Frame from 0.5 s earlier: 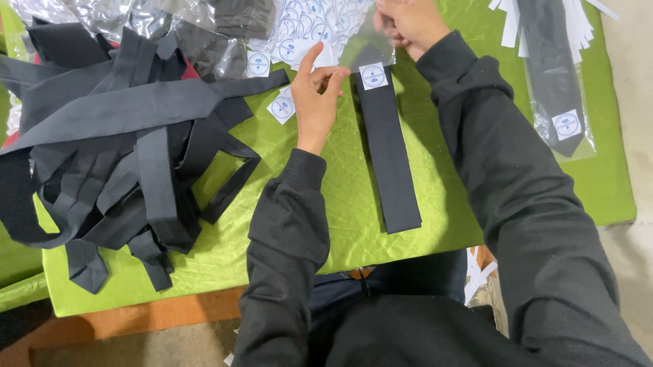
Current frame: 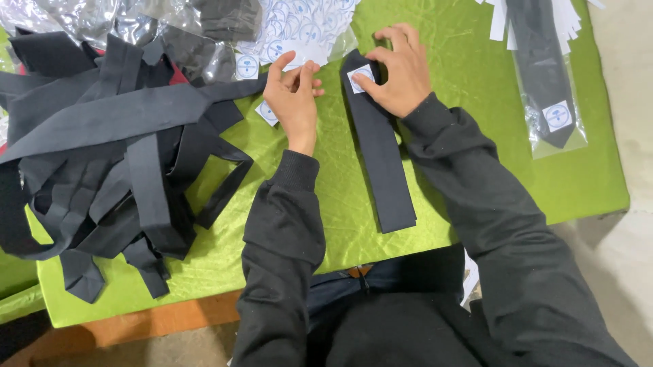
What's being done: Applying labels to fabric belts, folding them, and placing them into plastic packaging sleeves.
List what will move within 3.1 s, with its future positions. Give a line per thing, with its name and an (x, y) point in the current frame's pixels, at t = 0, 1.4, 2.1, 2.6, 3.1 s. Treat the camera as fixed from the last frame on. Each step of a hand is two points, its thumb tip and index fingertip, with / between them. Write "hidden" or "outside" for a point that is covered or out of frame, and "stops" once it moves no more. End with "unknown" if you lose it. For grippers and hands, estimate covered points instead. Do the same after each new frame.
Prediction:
clear plastic sleeve: (337, 43) (347, 43) (350, 47) stops
left hand: (307, 64)/(297, 55) (334, 77)/(328, 61) (337, 80)/(327, 53) (342, 84)/(334, 54) (332, 77)/(330, 52)
right hand: (354, 75)/(368, 60) (357, 80)/(378, 40) (355, 84)/(366, 53) (357, 83)/(368, 52) (353, 87)/(370, 47)

